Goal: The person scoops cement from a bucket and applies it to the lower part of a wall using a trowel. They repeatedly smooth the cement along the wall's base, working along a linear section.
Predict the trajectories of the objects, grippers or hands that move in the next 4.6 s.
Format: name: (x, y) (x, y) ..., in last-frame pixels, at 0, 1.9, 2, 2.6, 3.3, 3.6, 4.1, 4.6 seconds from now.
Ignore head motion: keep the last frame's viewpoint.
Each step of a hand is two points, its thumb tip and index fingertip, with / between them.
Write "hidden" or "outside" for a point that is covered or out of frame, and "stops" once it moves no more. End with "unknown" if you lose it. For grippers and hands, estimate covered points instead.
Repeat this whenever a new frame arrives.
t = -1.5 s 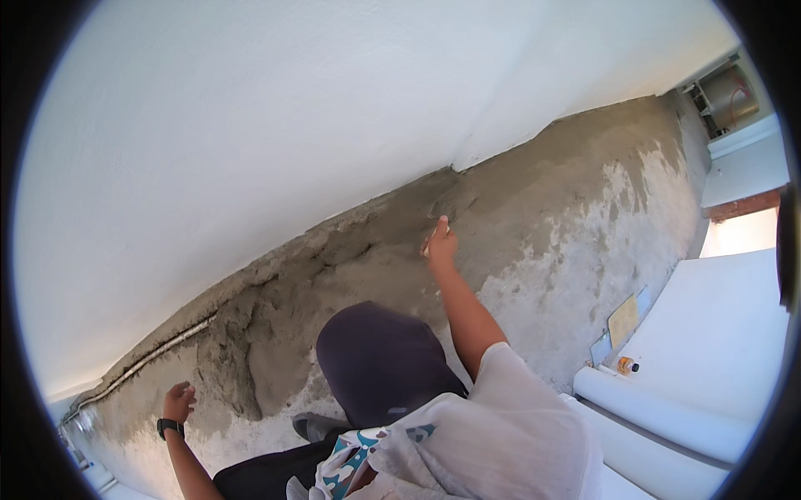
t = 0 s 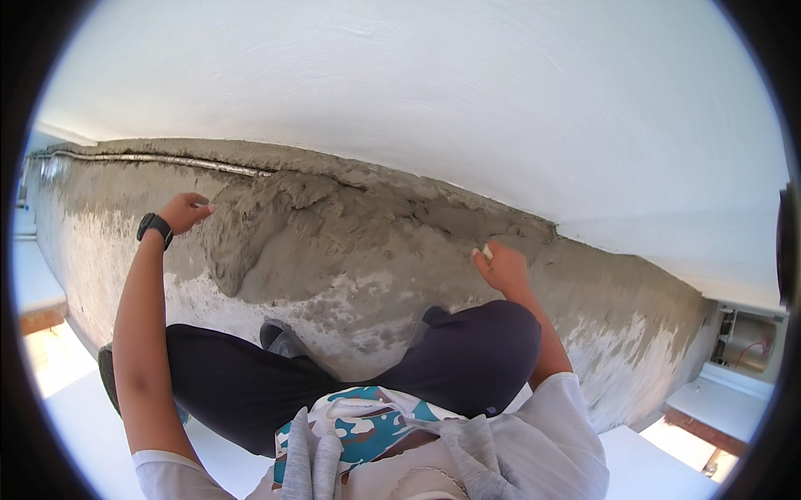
cement trowel with pale wooden handle: (471, 246) (444, 235) (446, 237) (458, 235) (467, 238) (457, 234) (440, 228) (414, 195)
left hand: (211, 208)/(205, 205) (201, 201)/(195, 194) (202, 200)/(195, 193) (200, 201)/(194, 195) (200, 204)/(195, 197) (200, 202)/(195, 197) (201, 204)/(193, 197) (194, 164)/(189, 174)
right hand: (475, 257)/(492, 256) (444, 246)/(458, 242) (445, 246)/(459, 242) (456, 250)/(469, 244) (466, 251)/(478, 243) (454, 249)/(467, 239) (443, 248)/(455, 241) (430, 210)/(440, 192)

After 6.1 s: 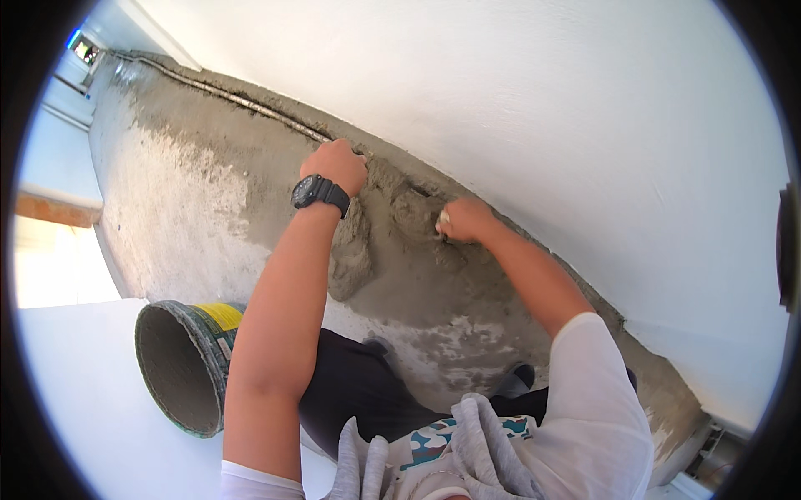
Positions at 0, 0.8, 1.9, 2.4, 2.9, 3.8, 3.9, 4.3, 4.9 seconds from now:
cement trowel with pale wooden handle: (434, 204) (445, 222) (436, 204) (457, 220) (484, 236) (458, 226) (457, 218) (445, 223) (447, 215)
left hand: (360, 158)/(344, 158) (366, 161)/(351, 166) (366, 161)/(351, 164) (377, 163)/(361, 166) (394, 157)/(377, 161) (376, 159)/(360, 161) (375, 159)/(360, 161) (370, 158)/(358, 164) (311, 157)/(305, 165)
right hand: (440, 229)/(454, 223) (451, 233)/(465, 229) (429, 237)/(433, 235) (446, 247)/(451, 249) (476, 259)/(483, 261) (450, 242)/(462, 245) (449, 242)/(459, 243) (437, 239)/(448, 242) (438, 231)/(449, 230)

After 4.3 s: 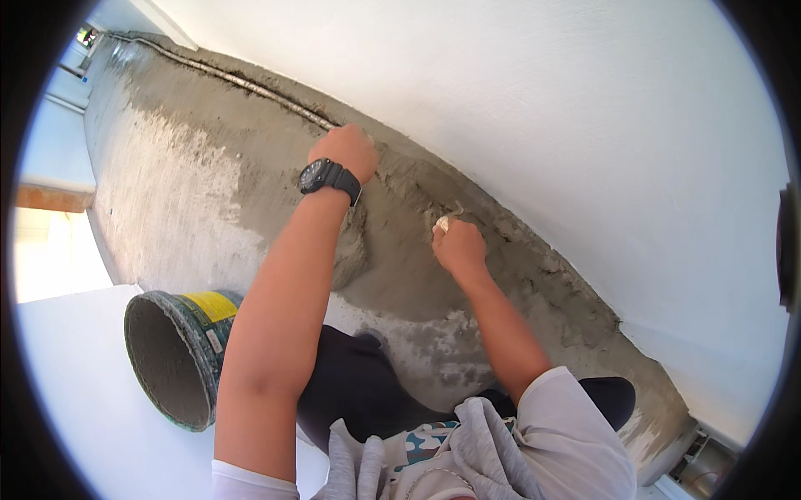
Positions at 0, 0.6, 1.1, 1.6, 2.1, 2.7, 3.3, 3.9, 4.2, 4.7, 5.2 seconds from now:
cement trowel with pale wooden handle: (446, 214) (448, 206) (380, 277) (342, 267) (310, 219) (342, 196) (365, 152) (351, 299) (353, 263) (353, 287) (405, 243)
left hand: (369, 143)/(356, 148) (306, 141)/(300, 148) (278, 157)/(269, 160) (271, 164)/(262, 166) (253, 164)/(247, 169) (262, 164)/(255, 171) (264, 167)/(254, 169) (282, 160)/(274, 162) (304, 147)/(294, 147) (307, 146)/(295, 145) (334, 132)/(318, 130)
right hand: (437, 229)/(447, 234) (438, 222)/(450, 222) (400, 280)/(412, 266) (355, 261)/(371, 251) (319, 215)/(343, 209) (351, 197)/(371, 189) (369, 150)/(395, 148) (366, 302)/(382, 295) (365, 260)/(380, 252) (365, 287)/(379, 280) (408, 252)/(416, 254)

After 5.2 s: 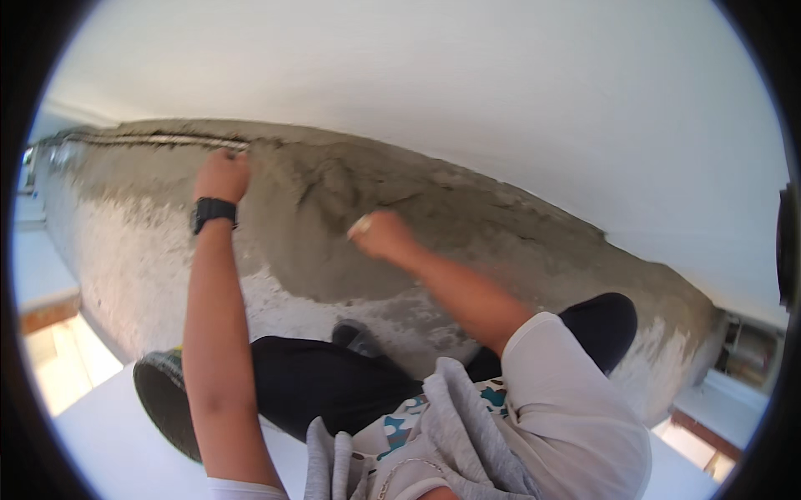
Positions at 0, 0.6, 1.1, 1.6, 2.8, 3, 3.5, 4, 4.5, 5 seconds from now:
cement trowel with pale wooden handle: (348, 229) (430, 232) (306, 248) (304, 211) (409, 237) (331, 223) (352, 203) (335, 224) (277, 198) (377, 222)
green bucket with yellow label: (168, 397) (168, 397) (168, 397) (168, 397) (168, 397) (168, 397) (168, 397) (123, 340) (112, 315) (106, 305)
left hand: (241, 155)/(230, 158) (305, 132)/(289, 133) (253, 141)/(247, 146) (245, 153)/(238, 157) (279, 141)/(268, 133) (202, 146)/(189, 134) (170, 436)/(207, 417) (146, 412)/(163, 397) (109, 339)/(124, 326) (132, 304)/(163, 308)
right hand: (352, 236)/(363, 235) (436, 239)/(446, 246) (309, 263)/(318, 265) (308, 210)/(308, 225) (415, 248)/(426, 238) (346, 231)/(359, 229) (353, 209)/(374, 204) (335, 227)/(354, 220) (276, 206)/(283, 219) (377, 228)/(382, 243)

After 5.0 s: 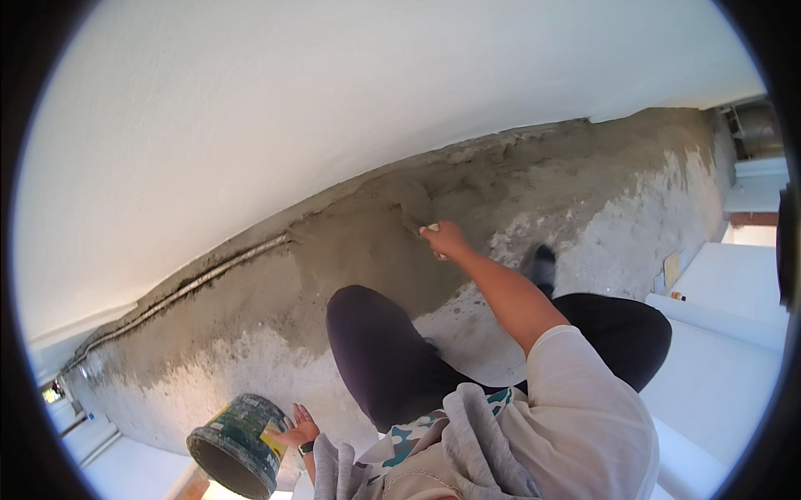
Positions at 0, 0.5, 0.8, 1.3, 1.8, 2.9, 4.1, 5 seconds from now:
cement trowel with pale wooden handle: (418, 226) (506, 192) (538, 172) (523, 175) (428, 289) (442, 223) (446, 264) (443, 309)
green bucket with yellow label: (240, 444) (257, 416) stops
left hand: (260, 430)/(286, 418) (235, 402)/(252, 394) (200, 375)/(205, 377) (204, 340)/(194, 349) (251, 300)/(239, 285) (260, 304)/(250, 296) (261, 291)/(252, 283) (265, 286)/(253, 279)
right hand: (421, 230)/(431, 239) (514, 197)/(523, 194) (545, 171)/(541, 181) (533, 175)/(522, 184) (443, 290)/(448, 287) (443, 235)/(456, 234) (452, 262)/(459, 257) (455, 310)/(460, 301)

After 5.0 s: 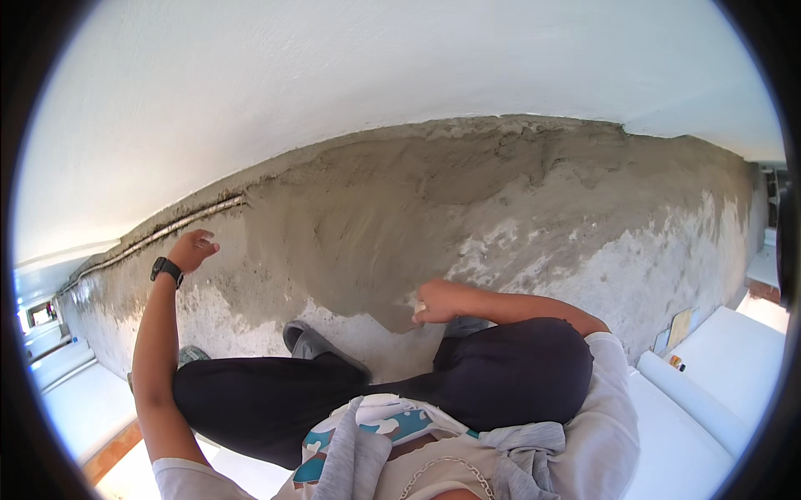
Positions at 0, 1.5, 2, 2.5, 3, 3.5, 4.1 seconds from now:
cement trowel with pale wooden handle: (403, 312) (329, 282) (363, 219) (444, 177) (554, 158) (540, 158) (511, 149)
left hand: (216, 248)/(210, 237) (209, 288)/(201, 277) (218, 266)/(213, 252) (215, 265)/(209, 253) (225, 246)/(220, 233) (228, 246)/(223, 232) (218, 252)/(213, 240)
right hand: (415, 319)/(426, 308) (336, 282)/(355, 282) (365, 218)/(369, 229) (447, 180)/(447, 193) (562, 156)/(550, 159) (554, 162)/(534, 162) (525, 157)/(501, 156)

